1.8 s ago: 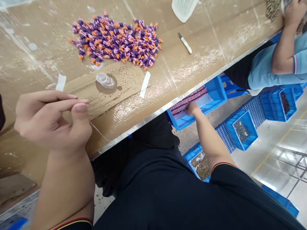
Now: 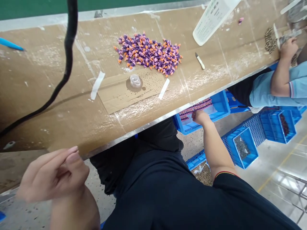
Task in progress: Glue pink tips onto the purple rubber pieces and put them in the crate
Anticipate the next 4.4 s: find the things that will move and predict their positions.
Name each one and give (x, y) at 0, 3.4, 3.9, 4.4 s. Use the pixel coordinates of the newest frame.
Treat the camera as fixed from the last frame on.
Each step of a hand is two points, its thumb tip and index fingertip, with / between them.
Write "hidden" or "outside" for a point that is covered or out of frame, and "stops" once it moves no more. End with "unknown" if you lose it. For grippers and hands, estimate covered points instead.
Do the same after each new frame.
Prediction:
right hand: (194, 119)/(192, 119) (136, 74)/(134, 73) (136, 76)/(132, 74) (136, 74)/(132, 71)

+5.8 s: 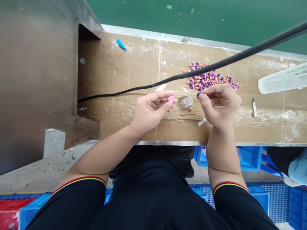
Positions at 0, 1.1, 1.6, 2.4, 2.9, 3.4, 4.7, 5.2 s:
purple and orange rubber piece: (199, 94) (182, 103) (180, 105) (178, 100) (178, 99) (178, 99) (184, 99) (185, 99)
small round pink tip: (171, 99) (176, 98) (173, 95) (175, 98) (175, 99) (176, 99) (181, 99) (182, 98)
left hand: (178, 103)/(176, 95) (182, 102)/(181, 99) (179, 97)/(175, 96) (175, 97)/(174, 99) (178, 100)/(177, 99) (181, 103)/(179, 101) (179, 114)/(184, 97) (180, 112)/(182, 94)
right hand: (199, 95)/(200, 97) (183, 107)/(184, 108) (180, 108)/(181, 111) (179, 103)/(178, 104) (179, 103)/(178, 104) (179, 103)/(177, 106) (183, 102)/(183, 104) (183, 102)/(184, 103)

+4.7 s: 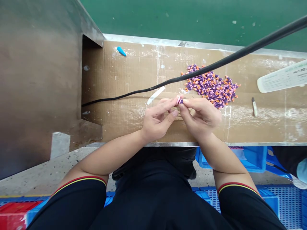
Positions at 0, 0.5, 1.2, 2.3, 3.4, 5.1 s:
purple and orange rubber piece: (181, 101) (182, 101) (176, 105) (191, 129) hidden hidden
small round pink tip: (178, 100) (179, 100) (174, 104) (189, 129) hidden hidden
left hand: (177, 115)/(180, 98) (178, 113)/(178, 96) (175, 109)/(172, 106) (164, 104)/(167, 104) (177, 106)/(174, 106) unknown
right hand: (180, 104)/(180, 106) (181, 103)/(181, 104) (175, 107)/(175, 107) (193, 132)/(191, 124) (209, 144)/(211, 143) (188, 86)/(184, 90)

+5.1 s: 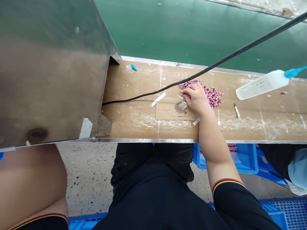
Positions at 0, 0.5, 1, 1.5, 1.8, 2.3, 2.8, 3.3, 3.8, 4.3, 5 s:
purple and orange rubber piece: hidden (192, 89) (191, 96) (189, 99) (185, 103) (185, 103) (192, 105) (190, 108) (194, 95) (177, 101) (174, 99)
small round pink tip: hidden hidden (156, 146) (175, 106) (170, 102) (171, 103) (171, 102) (171, 102) (171, 102) (170, 99) (168, 97)
right hand: (183, 93)/(181, 96) (192, 91)/(188, 88) (189, 97)/(189, 97) (190, 99)/(186, 101) (188, 103)/(185, 105) (187, 103)/(185, 106) (196, 106)/(193, 108) (192, 108)/(189, 109) (196, 97)/(194, 97) (179, 102)/(178, 101) (174, 101)/(173, 100)

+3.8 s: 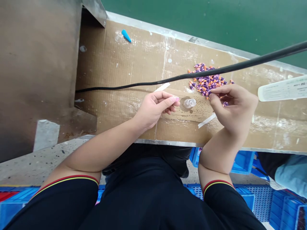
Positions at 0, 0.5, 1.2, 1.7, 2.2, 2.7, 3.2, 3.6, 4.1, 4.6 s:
purple and orange rubber piece: (210, 93) (187, 102) (183, 99) (177, 100) (177, 100) (180, 103) (186, 101) (184, 109) (181, 114) (182, 114)
small round pink tip: (177, 100) (176, 97) (174, 95) (174, 97) (176, 98) (180, 101) (183, 99) (180, 111) (178, 117) (180, 118)
left hand: (183, 99)/(176, 102) (183, 99)/(175, 93) (178, 95)/(175, 97) (177, 98)/(174, 101) (178, 99)/(175, 100) (177, 109)/(182, 103) (176, 111)/(185, 99) (180, 114)/(178, 111) (182, 120)/(175, 116) (183, 121)/(178, 118)
right hand: (211, 96)/(209, 96) (189, 103)/(188, 103) (182, 102)/(181, 100) (176, 103)/(174, 103) (177, 103)/(176, 104) (180, 105)/(180, 108) (185, 104)/(184, 104) (184, 110)/(182, 111) (182, 113)/(179, 116) (182, 114)/(179, 117)

